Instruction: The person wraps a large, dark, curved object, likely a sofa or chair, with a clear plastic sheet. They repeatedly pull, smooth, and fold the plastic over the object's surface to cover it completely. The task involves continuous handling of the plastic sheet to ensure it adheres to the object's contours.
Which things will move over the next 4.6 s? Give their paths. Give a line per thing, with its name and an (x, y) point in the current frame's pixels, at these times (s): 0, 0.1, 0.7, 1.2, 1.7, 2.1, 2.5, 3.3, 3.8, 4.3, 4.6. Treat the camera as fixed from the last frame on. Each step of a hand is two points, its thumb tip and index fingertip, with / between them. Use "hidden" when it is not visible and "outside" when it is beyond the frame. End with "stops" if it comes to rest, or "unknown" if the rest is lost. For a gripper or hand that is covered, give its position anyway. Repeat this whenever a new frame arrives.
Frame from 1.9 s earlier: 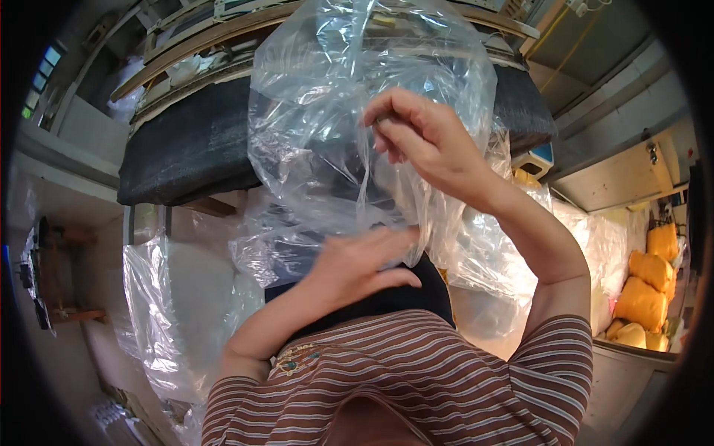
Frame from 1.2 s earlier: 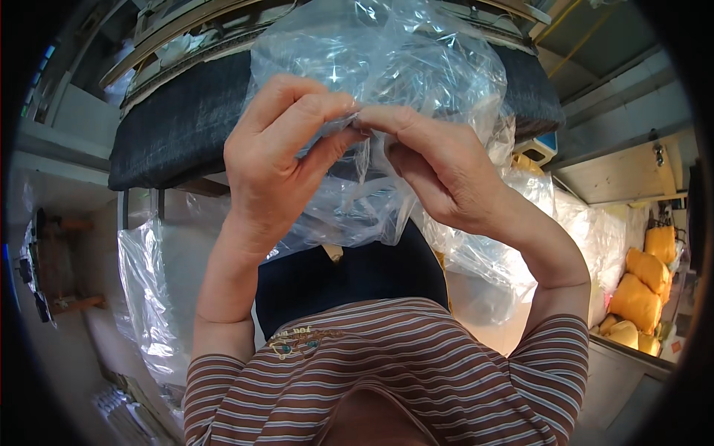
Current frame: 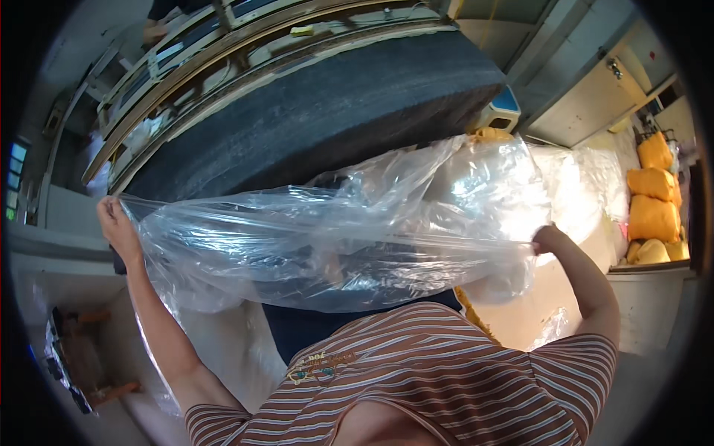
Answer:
large clear plastic sheet: (324, 240) (340, 233) (370, 135) (301, 191) (295, 191) (270, 192) (225, 220) (237, 237) (236, 196) (316, 189) (306, 199)
left hand: (114, 200)/(111, 198) (136, 199)/(133, 198) (119, 256)/(117, 258) (109, 239)/(108, 242) (115, 212)/(117, 212) (106, 220)/(106, 222) (108, 220)/(109, 222) (109, 217)/(114, 218) (109, 216)/(112, 215) (107, 232)/(108, 232) (113, 243)/(108, 244)
right hand: (537, 256)/(538, 250) (585, 266)/(587, 257) (469, 38)/(464, 26) (473, 43)/(472, 50) (260, 213)/(254, 212) (231, 252)/(219, 236) (236, 308)/(233, 298) (381, 126)/(366, 116) (466, 108)/(464, 100) unknown

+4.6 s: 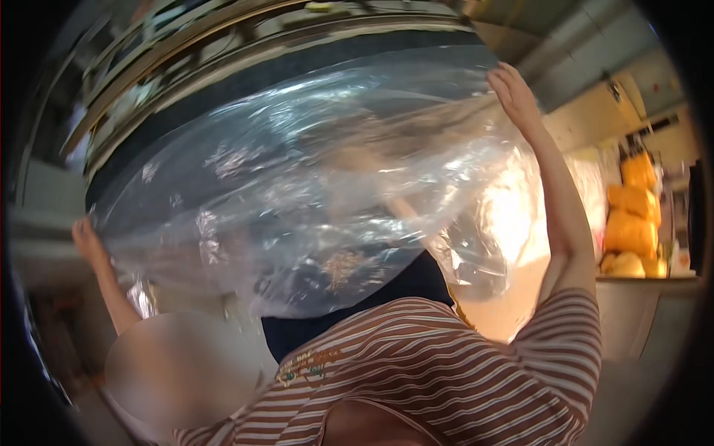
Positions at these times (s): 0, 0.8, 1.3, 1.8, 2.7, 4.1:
large clear plastic sheet: (312, 184) (326, 183) (327, 178) (318, 176) (269, 157) (235, 150)
left hand: (85, 219)/(80, 220) (78, 216)/(79, 218) (78, 220)/(77, 221) (66, 254)/(67, 249) (94, 181)/(96, 182) (75, 169)/(84, 167)
right hand: (492, 86)/(496, 76) (443, 129)/(450, 119) (457, 121)/(456, 124) (438, 56)/(441, 55) (462, 26)/(465, 25) (459, 27)/(467, 34)

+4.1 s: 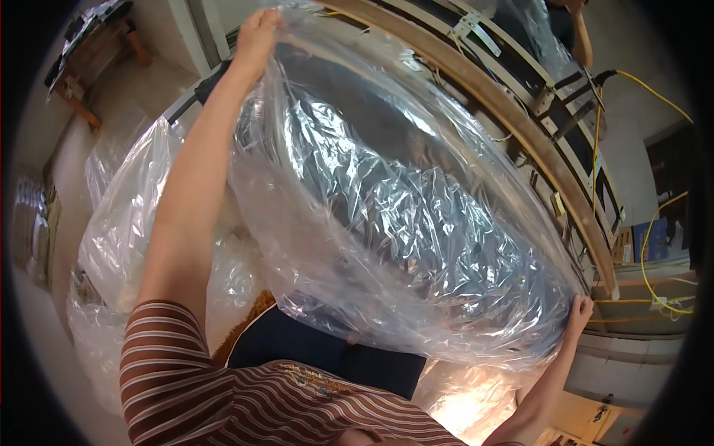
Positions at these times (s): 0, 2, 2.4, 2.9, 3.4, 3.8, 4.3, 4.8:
large clear plastic sheet: (402, 212) (461, 334) (454, 339) (378, 346) (467, 372) (473, 328) (428, 292) (398, 246)
left hand: (281, 16)/(287, 25) (318, 54)/(321, 32) (506, 305)/(504, 301) (93, 75)/(103, 65) (246, 63)/(246, 61) (225, 68)/(228, 75) (280, 55)/(269, 51) (292, 49)/(282, 48)
right hand: (582, 295)/(580, 302) (553, 338)/(550, 336) (524, 369)/(526, 370) (458, 386)/(457, 384) (582, 414)/(580, 413) (568, 329)/(574, 321) (590, 304)/(587, 301) unknown

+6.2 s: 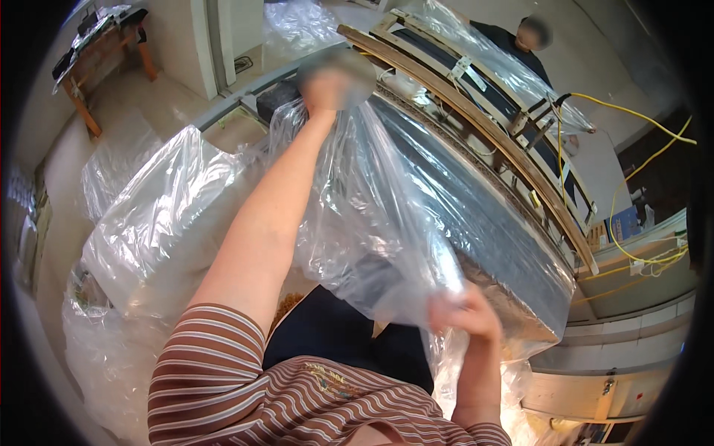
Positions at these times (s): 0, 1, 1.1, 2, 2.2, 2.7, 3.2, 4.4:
large clear plastic sheet: (407, 217) (504, 321) (503, 312) (468, 281) (468, 282) (463, 282) (464, 281) (469, 264)
left hand: (347, 79)/(339, 80) (361, 93)/(352, 89) (351, 90)/(342, 86) (294, 82)/(283, 79) (291, 81)/(282, 78) (291, 81)/(281, 78) (291, 81)/(282, 78) (274, 51)/(273, 50)
right hand: (446, 316)/(439, 316) (618, 378)/(628, 374) (609, 359)/(622, 354) (559, 299)/(556, 300) (572, 290)/(567, 292) (552, 300)/(551, 304) (547, 308)/(546, 309) (587, 258)/(585, 258)

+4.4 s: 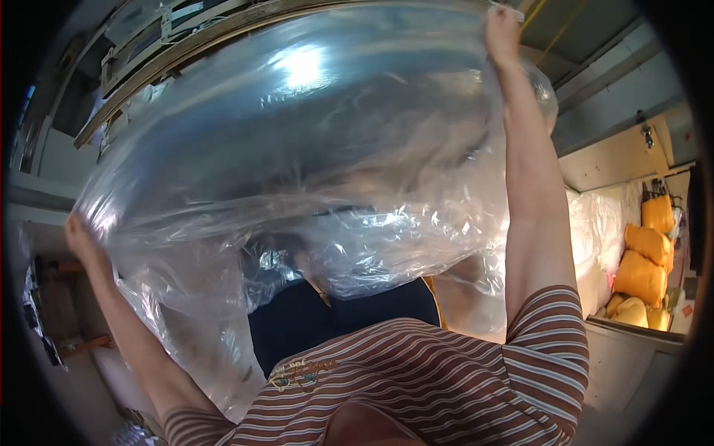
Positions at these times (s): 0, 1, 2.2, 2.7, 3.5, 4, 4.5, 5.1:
large clear plastic sheet: (312, 167) (326, 151) (378, 204) (364, 237) (417, 170) (338, 194) (282, 209) (249, 215)
left hand: (69, 221)/(71, 217) (93, 163)/(96, 165) (446, 106)/(438, 107) (107, 260)/(109, 252) (101, 200)/(107, 201) (103, 212)/(107, 211) (111, 174)/(112, 175) (107, 172)/(109, 173)
right hand: (483, 11)/(483, 13) (485, 30)/(492, 39) (491, 102)/(494, 88) (472, 171)/(470, 166) (627, 81)/(619, 77) (509, 77)/(511, 66) (347, 47)/(347, 40) (128, 168)/(131, 171)

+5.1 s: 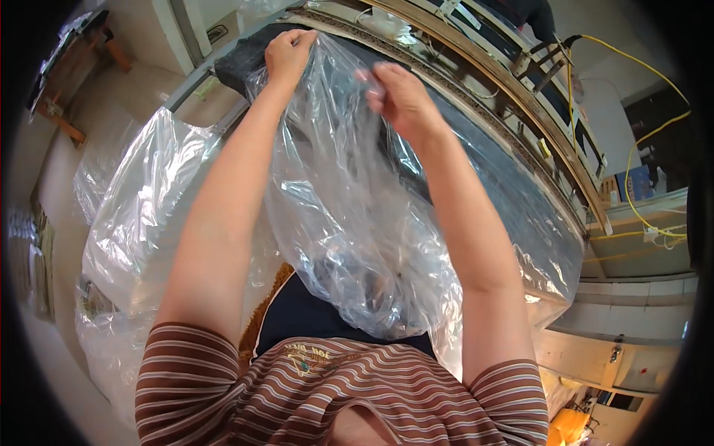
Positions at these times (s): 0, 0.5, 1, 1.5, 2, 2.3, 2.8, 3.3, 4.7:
large clear plastic sheet: (385, 201) (464, 264) (402, 223) (465, 248) (466, 243) (455, 252) (448, 225) (449, 215) (432, 232)
left hand: (314, 33)/(306, 34) (301, 30)/(295, 29) (257, 29)/(253, 30) (255, 39)/(251, 36) (194, 34)/(194, 31) (146, 88)/(148, 82) (246, 19)/(241, 20) (289, 5)/(284, 5) (98, 91)/(102, 89)
right hand: (373, 68)/(364, 70) (566, 371)/(559, 360) (540, 307)/(532, 294) (573, 276)/(577, 271) (561, 250)/(566, 244) (565, 239)/(567, 239) (579, 227)/(579, 229) (580, 222)/(579, 225) (543, 240)/(543, 231)

